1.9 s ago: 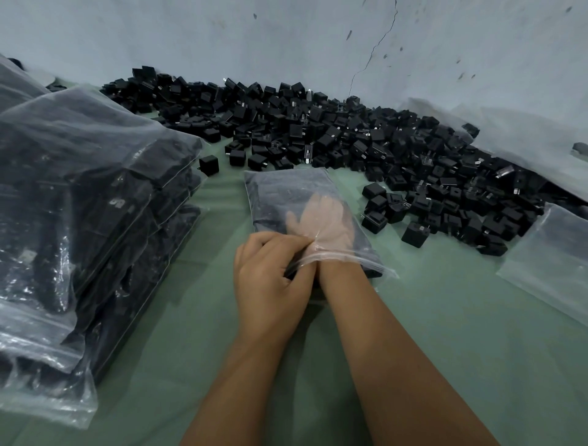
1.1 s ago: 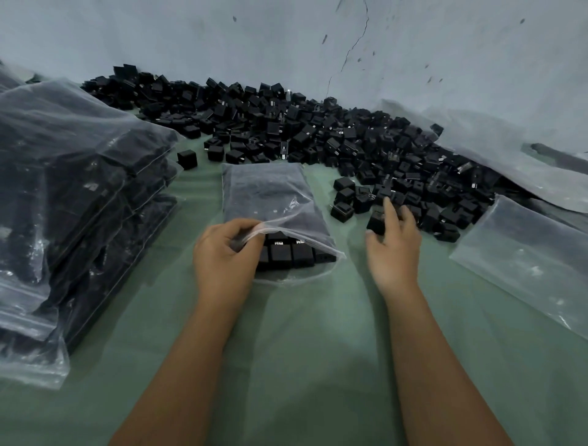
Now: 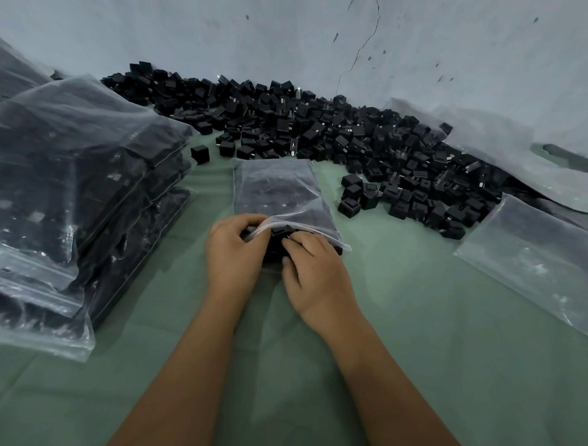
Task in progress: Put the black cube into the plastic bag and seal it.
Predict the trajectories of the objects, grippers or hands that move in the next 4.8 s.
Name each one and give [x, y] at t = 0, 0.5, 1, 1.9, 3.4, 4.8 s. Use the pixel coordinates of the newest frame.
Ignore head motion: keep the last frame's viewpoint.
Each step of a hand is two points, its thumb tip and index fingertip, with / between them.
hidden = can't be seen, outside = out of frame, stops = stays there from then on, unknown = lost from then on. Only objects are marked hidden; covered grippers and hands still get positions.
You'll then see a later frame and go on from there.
black cube: [349, 208] [349, 208] [349, 208] [354, 217] [277, 243] hidden
left hand: [269, 222]/[273, 217] [265, 224]/[267, 206] [259, 225]/[266, 204] [258, 222]/[263, 208] [257, 228]/[257, 208] [265, 230]/[274, 212]
right hand: [288, 259]/[285, 242] [256, 231]/[255, 221] [264, 239]/[259, 239] [344, 214]/[360, 200] [282, 264]/[284, 248] [270, 244]/[269, 239]

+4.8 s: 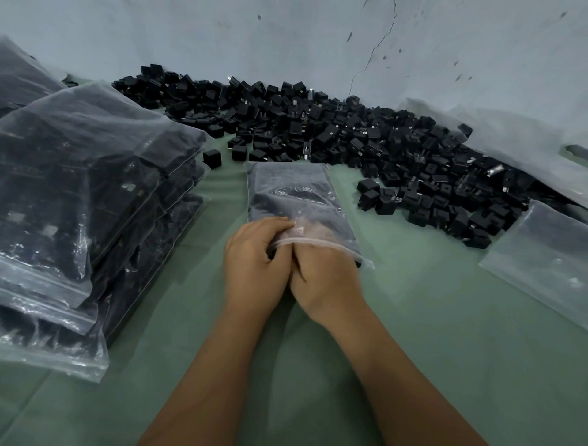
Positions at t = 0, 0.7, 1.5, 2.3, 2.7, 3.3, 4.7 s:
black cube: [386, 206] [387, 207] [378, 229] [307, 247] [299, 245] hidden hidden
black cube: hidden hidden [390, 210] [390, 210] [390, 210] [390, 210] [371, 235]
left hand: [283, 241]/[292, 223] [305, 256]/[291, 213] [296, 253]/[282, 219] [284, 231]/[279, 213] [284, 233]/[287, 213] [287, 232]/[292, 213] [283, 230]/[292, 232]
right hand: [287, 255]/[286, 249] [389, 214]/[390, 198] [392, 235]/[382, 238] [328, 248]/[321, 255] [293, 255]/[305, 228] [291, 221]/[301, 204] [367, 243]/[374, 230]

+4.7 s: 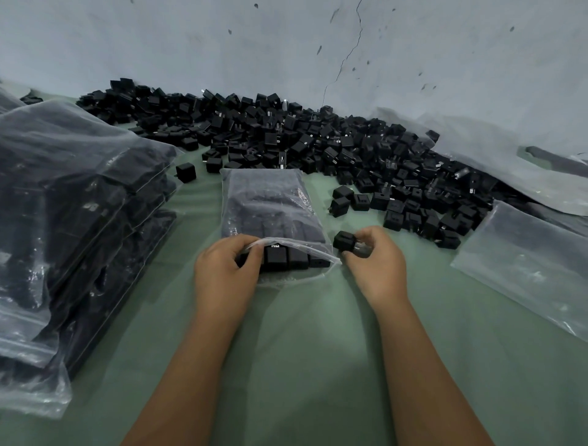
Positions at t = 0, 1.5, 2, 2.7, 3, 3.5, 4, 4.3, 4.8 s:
black cube: [346, 242] [276, 254] hidden hidden hidden hidden hidden hidden hidden
black cube: [361, 201] [361, 201] [361, 201] [361, 201] [357, 210] [351, 226] [345, 241] [357, 247] [281, 264]
black cube: [343, 193] [343, 193] [343, 193] [343, 193] [343, 193] [339, 195] [355, 228] stops
black cube: [339, 206] [339, 206] [339, 206] [339, 206] [339, 206] [339, 205] [327, 220] stops
left hand: [258, 242]/[267, 244] [258, 243]/[265, 225] [258, 245]/[265, 228] [255, 240]/[266, 228] [257, 242]/[268, 234] [257, 243]/[266, 239] [254, 243]/[265, 240] [249, 249]/[257, 240] [249, 246]/[256, 237]
right hand: [343, 250]/[349, 237] [276, 276]/[278, 256] [268, 248]/[274, 239] [270, 255]/[271, 261] [347, 205]/[351, 182] [328, 210]/[333, 194] [334, 250]/[338, 220] [353, 252]/[355, 234] [266, 258]/[272, 260]

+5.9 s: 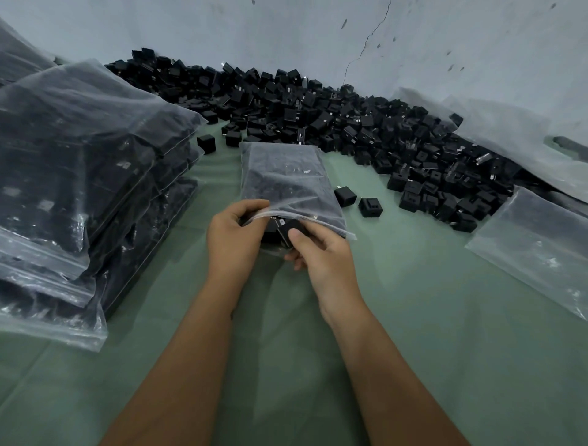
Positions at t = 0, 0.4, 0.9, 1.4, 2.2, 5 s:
left hand: [266, 213]/[269, 200] [275, 216]/[277, 204] [275, 217]/[282, 208] [271, 212]/[274, 195] [270, 212]/[278, 200] [280, 209]/[288, 197]
right hand: [288, 230]/[287, 219] [294, 230]/[301, 219] [279, 254]/[273, 231] [267, 222]/[257, 205] [344, 204]/[335, 202] unknown

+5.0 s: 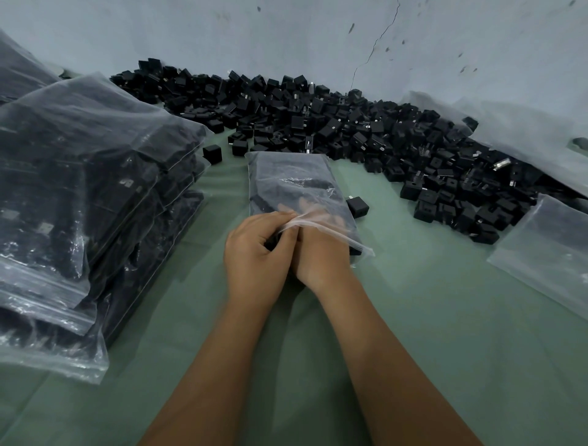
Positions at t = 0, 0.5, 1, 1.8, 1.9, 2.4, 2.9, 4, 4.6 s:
black cube: [357, 207] [357, 207] [357, 207] [366, 209] [370, 208] [327, 252] [308, 236] hidden hidden
left hand: [289, 225]/[297, 211] [290, 225]/[297, 211] [287, 221]/[297, 209] [283, 230]/[290, 237] [283, 231]/[291, 234] [284, 221]/[293, 214] [283, 223]/[294, 213] [286, 224]/[296, 211] [267, 248]/[291, 226]

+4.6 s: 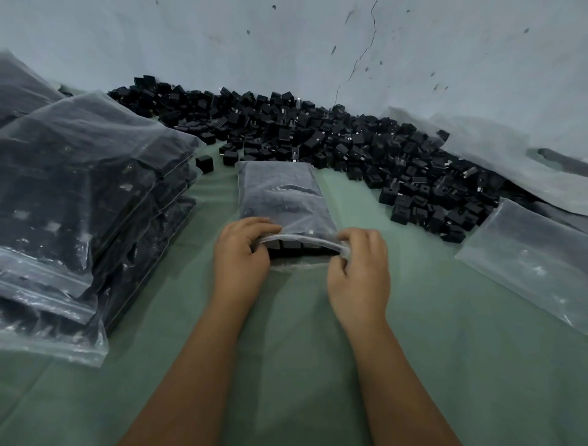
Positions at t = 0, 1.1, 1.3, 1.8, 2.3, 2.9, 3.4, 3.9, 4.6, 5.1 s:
left hand: [255, 248]/[276, 227] [227, 261]/[235, 256] [227, 260]/[235, 255] [223, 262]/[233, 255] [220, 261]/[230, 255] [221, 261]/[228, 255] [222, 259]/[231, 255] [222, 259]/[233, 253] [220, 263]/[223, 256] [217, 255]/[220, 253]
right hand: [341, 256]/[338, 238] [352, 259]/[346, 256] [350, 263]/[342, 258] [351, 257]/[343, 252] [345, 264]/[335, 260] [332, 263]/[320, 260] [322, 268]/[309, 262] [315, 271]/[303, 267] [313, 260]/[303, 258] [313, 260]/[301, 257]

